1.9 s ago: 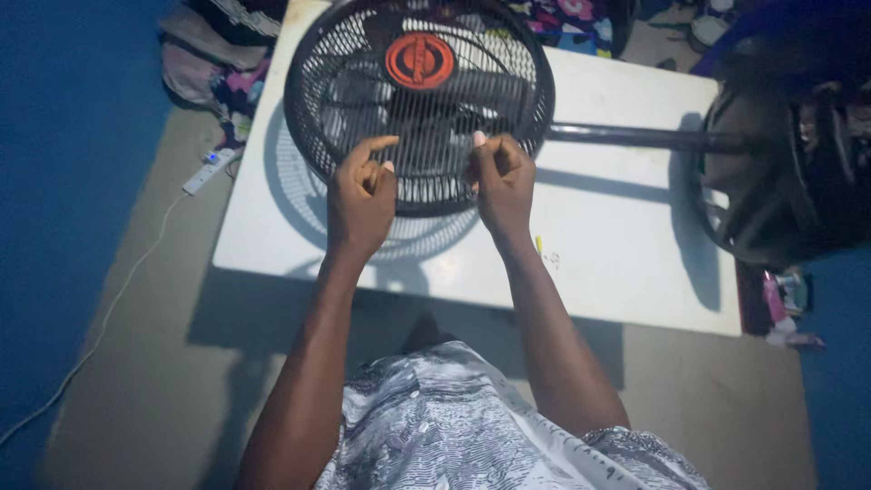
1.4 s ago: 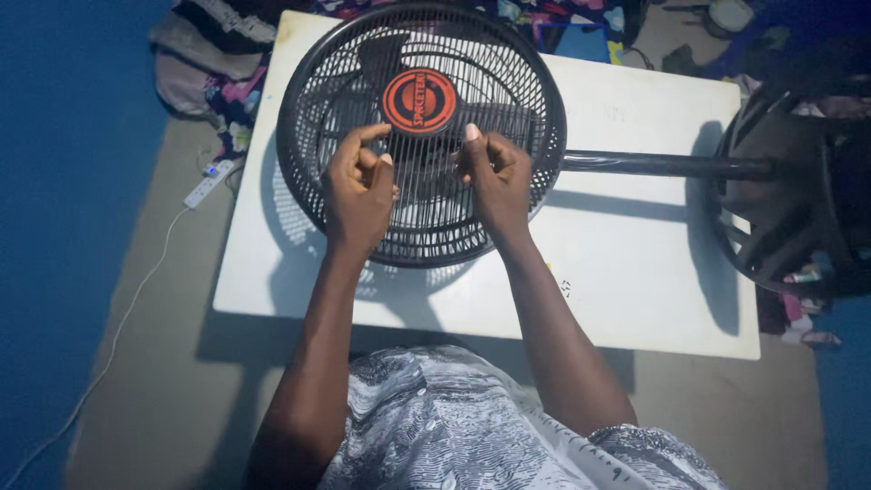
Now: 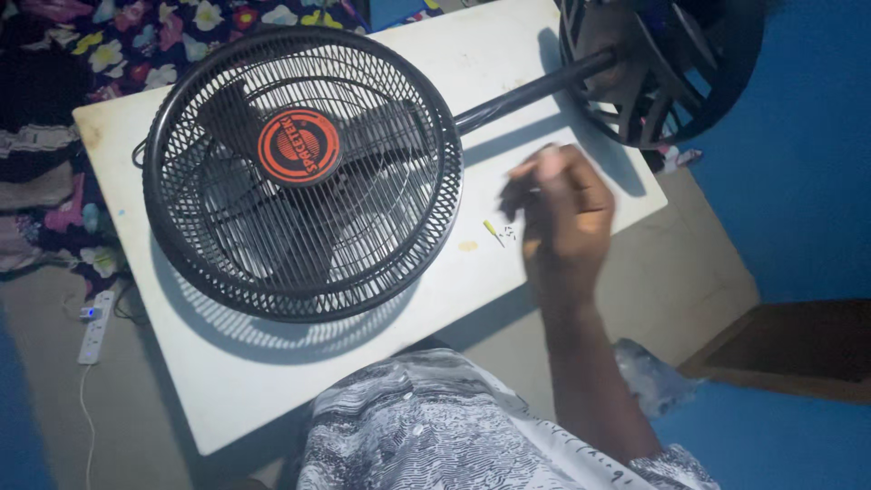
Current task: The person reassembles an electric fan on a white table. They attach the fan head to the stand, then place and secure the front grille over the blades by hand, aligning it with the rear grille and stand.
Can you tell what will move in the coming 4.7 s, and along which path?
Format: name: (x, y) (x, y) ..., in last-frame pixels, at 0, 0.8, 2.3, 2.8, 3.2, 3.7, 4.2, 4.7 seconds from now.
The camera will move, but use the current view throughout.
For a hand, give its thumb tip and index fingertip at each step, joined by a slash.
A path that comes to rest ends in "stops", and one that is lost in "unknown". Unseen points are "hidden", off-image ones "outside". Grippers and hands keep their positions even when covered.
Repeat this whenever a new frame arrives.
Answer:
left hand: (50, 222)/(86, 237) (33, 292)/(57, 333) (306, 129)/(312, 126) (328, 126)/(322, 106) (332, 131)/(323, 108) (356, 129)/(363, 118) (428, 122)/(436, 110) (457, 128)/(465, 116)
right hand: (550, 164)/(529, 184) (455, 194)/(437, 218) (369, 117)/(357, 120) (375, 107)/(361, 99) (537, 36)/(520, 18) (629, 87)/(616, 73) (640, 148)/(627, 140) (638, 163)/(623, 160)

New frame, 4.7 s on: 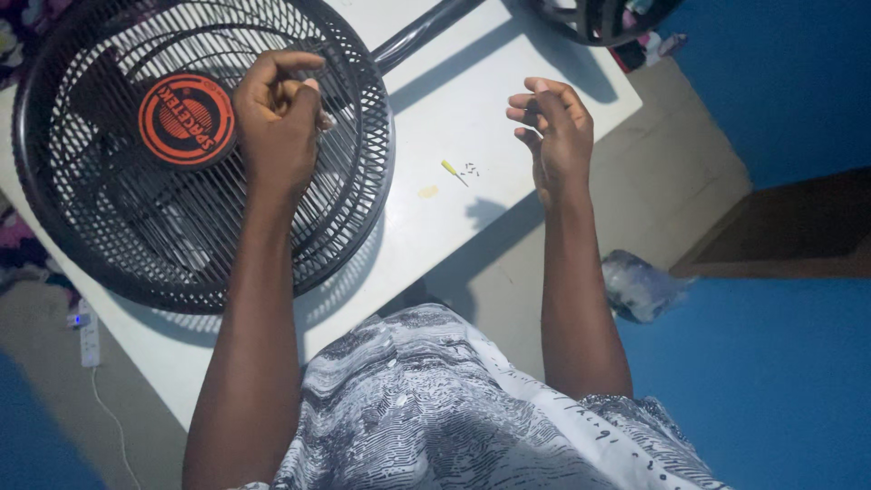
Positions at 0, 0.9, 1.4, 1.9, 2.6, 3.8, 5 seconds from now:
left hand: (314, 79)/(319, 62) (198, 146)/(196, 129) (101, 243)/(52, 247) (96, 235)/(68, 256) (94, 235)/(50, 248) (89, 241)/(50, 247) (87, 238)/(54, 244)
right hand: (542, 86)/(530, 84) (381, 65)/(372, 67) (352, 75)/(369, 48) (325, 109)/(353, 76) (343, 102)/(345, 64) (334, 90)/(347, 69) (328, 96)/(347, 74)

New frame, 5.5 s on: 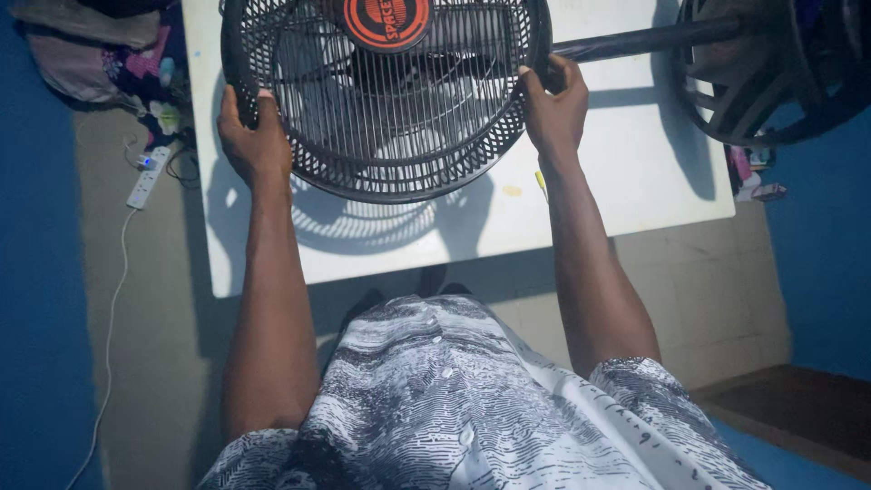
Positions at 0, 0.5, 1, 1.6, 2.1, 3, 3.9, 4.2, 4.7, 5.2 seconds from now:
black round fan grille with orange logo: (386, 41) (383, 45) (383, 43) (383, 44) (380, 45) (364, 44) stops
left hand: (266, 95)/(228, 91) (262, 92)/(226, 88) (263, 94)/(225, 88) (266, 93)/(228, 88) (275, 108)/(232, 97) (312, 143)/(255, 142) (297, 135)/(243, 131) (300, 119)/(241, 122) (303, 121)/(258, 127) (294, 119)/(246, 122)
right hand: (524, 69)/(543, 57) (520, 70)/(539, 57) (520, 69)/(536, 57) (518, 72)/(533, 62) (513, 77)/(535, 71) (466, 124)/(512, 96) (475, 109)/(511, 86) (488, 89)/(540, 74) (489, 88)/(512, 85) (493, 78)/(518, 66)

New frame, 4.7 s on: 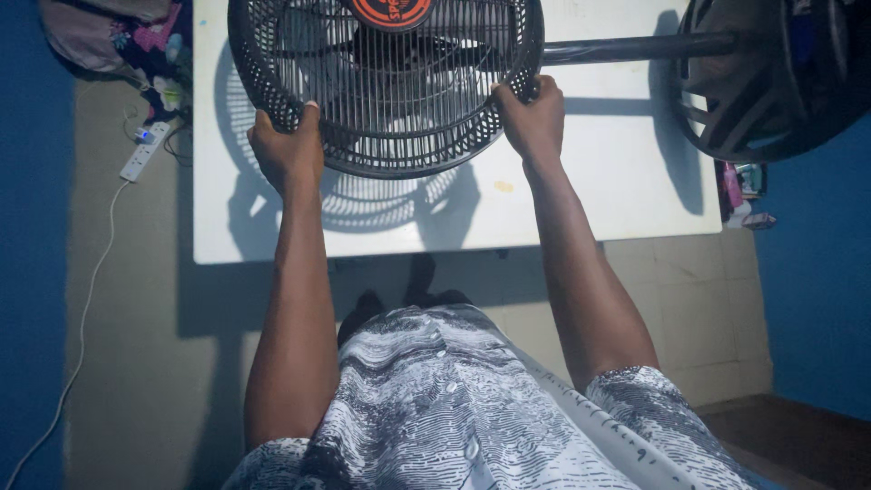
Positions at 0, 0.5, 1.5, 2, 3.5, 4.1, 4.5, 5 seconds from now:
right hand: (497, 87)/(518, 86) (502, 77)/(525, 68) (499, 77)/(530, 63) (499, 79)/(522, 67) (500, 79)/(529, 70) (501, 83)/(524, 72) (499, 83)/(530, 70) (487, 103)/(527, 112)

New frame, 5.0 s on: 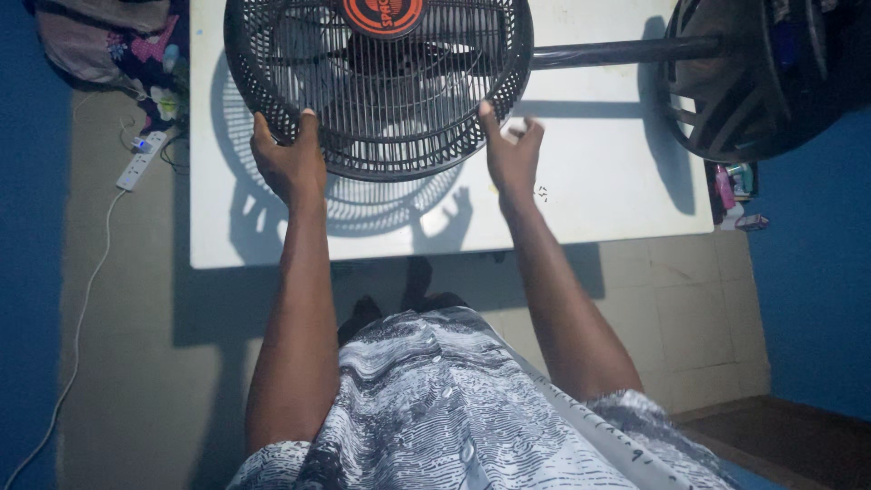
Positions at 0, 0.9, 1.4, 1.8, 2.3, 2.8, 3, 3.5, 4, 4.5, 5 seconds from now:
black round fan grille with orange logo: (380, 39) (381, 42) (381, 40) (380, 39) (376, 39) (377, 39) (376, 39) (392, 57) (416, 64) (427, 61) (427, 58)
left hand: (310, 112)/(255, 116) (311, 115)/(259, 117) (308, 113)/(258, 114) (315, 115)/(259, 114) (310, 116)/(254, 120) (309, 116)/(254, 119) (305, 121)/(253, 124) (400, 117)/(365, 75) (534, 153)/(532, 79) (533, 145)/(537, 80) (532, 144)/(534, 81)
right hand: (484, 109)/(523, 116) (425, 168)/(419, 184) (426, 169)/(421, 186) (428, 168)/(422, 184) (429, 170)/(418, 184) (437, 168)/(430, 183) (470, 155)/(464, 165) (529, 127)/(519, 132) (535, 104)/(524, 127) stops

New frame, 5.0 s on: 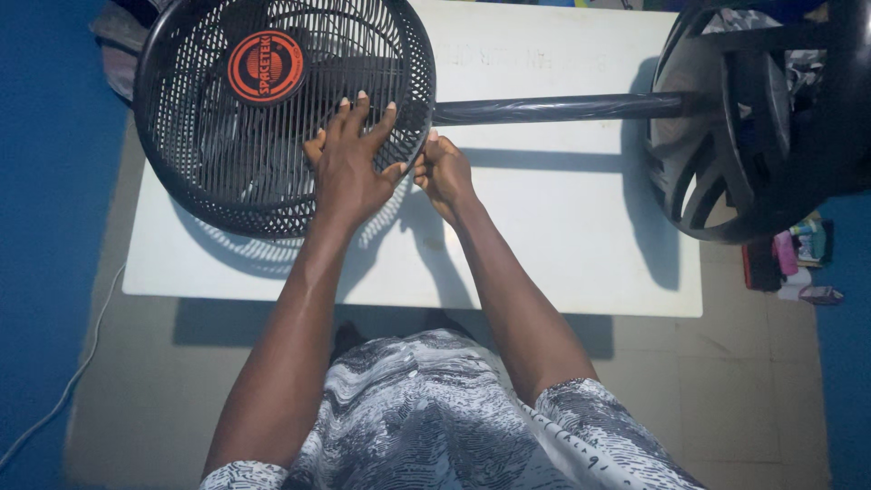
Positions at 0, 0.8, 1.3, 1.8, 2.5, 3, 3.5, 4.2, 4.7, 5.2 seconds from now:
black round fan grille with orange logo: (280, 90) (269, 92) (288, 82) (287, 74) (283, 93) (233, 84) (233, 76) (245, 77) (227, 75) (234, 91)
left hand: (401, 175)/(394, 109) (394, 167)/(379, 105) (280, 151)/(245, 111) (208, 169)/(166, 147) (179, 148)/(179, 147) (158, 111)/(164, 119) (163, 104)/(168, 115) (179, 102)/(164, 102) (156, 82)/(163, 100) (137, 71)/(152, 110)
right hand: (434, 132)/(419, 148) (423, 124)/(423, 148) (434, 114)/(454, 114) (275, 145)/(294, 122) (166, 178)/(172, 136) (150, 193)/(166, 138) (185, 206)/(169, 138) (178, 203)/(176, 143) (154, 133)/(174, 94) (138, 208)/(141, 134)

